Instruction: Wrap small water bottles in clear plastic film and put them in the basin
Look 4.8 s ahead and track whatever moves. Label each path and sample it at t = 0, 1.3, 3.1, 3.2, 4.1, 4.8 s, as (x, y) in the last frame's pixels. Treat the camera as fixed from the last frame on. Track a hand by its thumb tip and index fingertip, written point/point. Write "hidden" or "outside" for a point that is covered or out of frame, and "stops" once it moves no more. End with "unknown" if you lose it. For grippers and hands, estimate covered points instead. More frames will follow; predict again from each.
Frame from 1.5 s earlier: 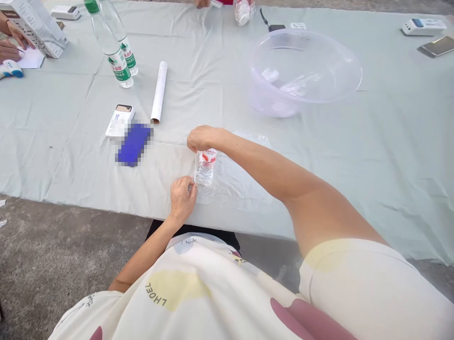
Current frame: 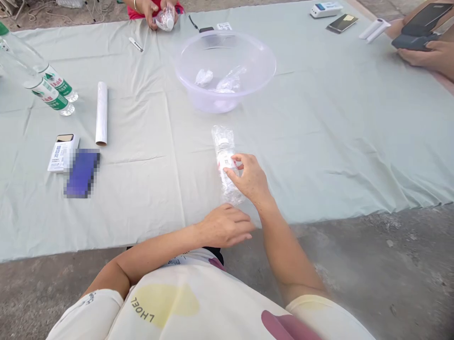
small red-label water bottle: (227, 168) (162, 192) (140, 85) stops
clear plastic film sheet: (226, 164) (164, 188) (139, 84) stops
clear plastic film sheet: (231, 80) (231, 80) (231, 80) (231, 80) (228, 63) (176, 184)
left hand: (248, 232)/(249, 227) (148, 218)/(149, 195) (158, 168)/(170, 169) (159, 167)/(170, 169) (161, 169)/(170, 168) (175, 179)/(173, 184)
right hand: (223, 170)/(229, 160) (179, 171)/(176, 164) (126, 67)/(138, 72) (125, 73)/(138, 73) (230, 58)/(226, 61) (178, 179)/(184, 160)

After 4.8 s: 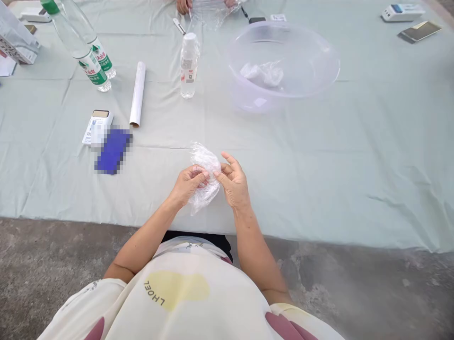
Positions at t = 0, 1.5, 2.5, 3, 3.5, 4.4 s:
clear plastic film sheet: (204, 177) (203, 178) (199, 177) (200, 179) (196, 181) (196, 175)
left hand: (212, 172)/(206, 176) (193, 167)/(189, 172) (151, 171)/(142, 159) (176, 201)/(176, 168) (178, 204)/(184, 164) (177, 198)/(182, 157)
right hand: (214, 172)/(220, 153) (207, 180)/(212, 174) (251, 170)/(250, 167) (228, 203)/(226, 192) (199, 184)/(190, 179) (203, 190)/(197, 182)

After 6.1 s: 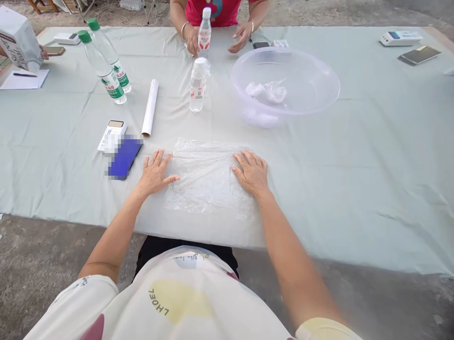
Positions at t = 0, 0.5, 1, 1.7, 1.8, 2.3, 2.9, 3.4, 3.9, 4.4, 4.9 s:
small red-label water bottle: (204, 34) (204, 34) (204, 34) (189, 111) (204, 109) (191, 175) (186, 176) (186, 175) stops
clear plastic film sheet: (209, 177) (210, 183) (196, 185) (195, 178) (201, 179) (206, 179) (206, 180) (205, 179) (202, 181) (200, 183) (199, 187)
left hand: (178, 177)/(172, 156) (184, 188)/(182, 166) (186, 189)/(183, 168) (185, 189)/(180, 164) (185, 189)/(180, 163) (176, 195)/(172, 161) (168, 200)/(166, 201) (172, 208)/(171, 211) (167, 207)/(166, 212) stops
right hand: (234, 167)/(234, 157) (234, 168)/(237, 156) (178, 126)/(177, 102) (173, 119)/(180, 107) (180, 118)/(188, 112) (177, 164)/(190, 174) (167, 166)/(184, 167) (165, 168)/(182, 167) (167, 167)/(182, 164) (169, 164)/(181, 167) (168, 158)/(171, 153)

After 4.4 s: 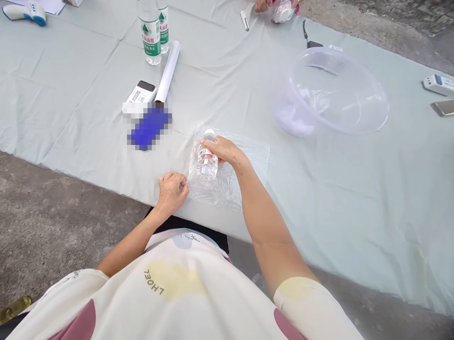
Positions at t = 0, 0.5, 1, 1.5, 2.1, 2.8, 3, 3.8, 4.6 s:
small red-label water bottle: (207, 157) (204, 157) (201, 161) (206, 163) (237, 167) (253, 170) (261, 175) (244, 167) (251, 177)
clear plastic film sheet: (228, 171) (228, 174) (228, 174) (227, 179) (249, 183) (249, 186) (254, 193) (243, 186) (239, 187)
left hand: (184, 186)/(183, 190) (189, 186)/(186, 190) (193, 181)/(189, 181) (205, 180)/(201, 178) (227, 201)/(236, 202) (229, 211)/(234, 209) (226, 218)/(234, 219) (219, 185)/(226, 165) (214, 184)/(228, 178)
right hand: (201, 142)/(210, 149) (202, 136)/(203, 131) (179, 146)/(181, 148) (207, 146)/(202, 153) (254, 180)/(239, 171) (271, 156)/(260, 158) (273, 151)/(258, 146) (264, 151)/(262, 140) (264, 177)/(260, 170)

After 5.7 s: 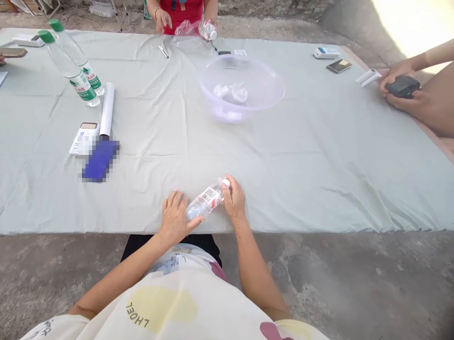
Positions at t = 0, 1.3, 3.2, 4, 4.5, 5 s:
small red-label water bottle: (207, 200) (198, 182) (181, 87) stops
clear plastic film sheet: (207, 200) (196, 181) (181, 85) stops
clear plastic film sheet: (238, 94) (238, 94) (234, 93) (178, 173) (181, 168) (190, 175)
left hand: (201, 217)/(190, 200) (184, 158)/(190, 171) (192, 167)/(201, 169) (177, 158)/(179, 160) (176, 155)/(170, 162) (185, 161)/(179, 168)
right hand: (224, 184)/(224, 175) (205, 167)/(205, 155) (227, 87)/(230, 85) (191, 176)/(184, 179) (201, 151)/(199, 158) (190, 161)/(194, 168)

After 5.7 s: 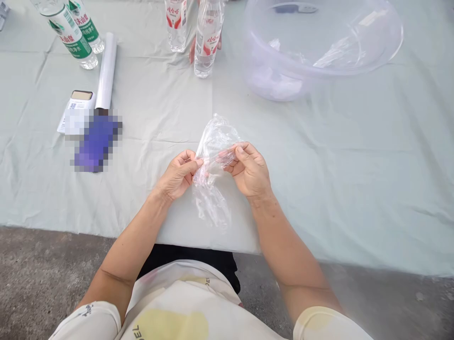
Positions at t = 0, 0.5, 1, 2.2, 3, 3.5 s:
clear plastic film sheet: (214, 168) (212, 170) (213, 173) (229, 159) (238, 165) (242, 171)
left hand: (207, 161)/(192, 165) (202, 158)/(192, 156) (209, 159)/(204, 150) (184, 153)/(179, 151) (219, 196)/(221, 162) (215, 203)/(216, 160)
right hand: (236, 145)/(232, 152) (252, 135)/(245, 141) (224, 158)/(235, 126) (269, 141)/(265, 135) (285, 143)/(276, 144) (311, 144)/(302, 133)

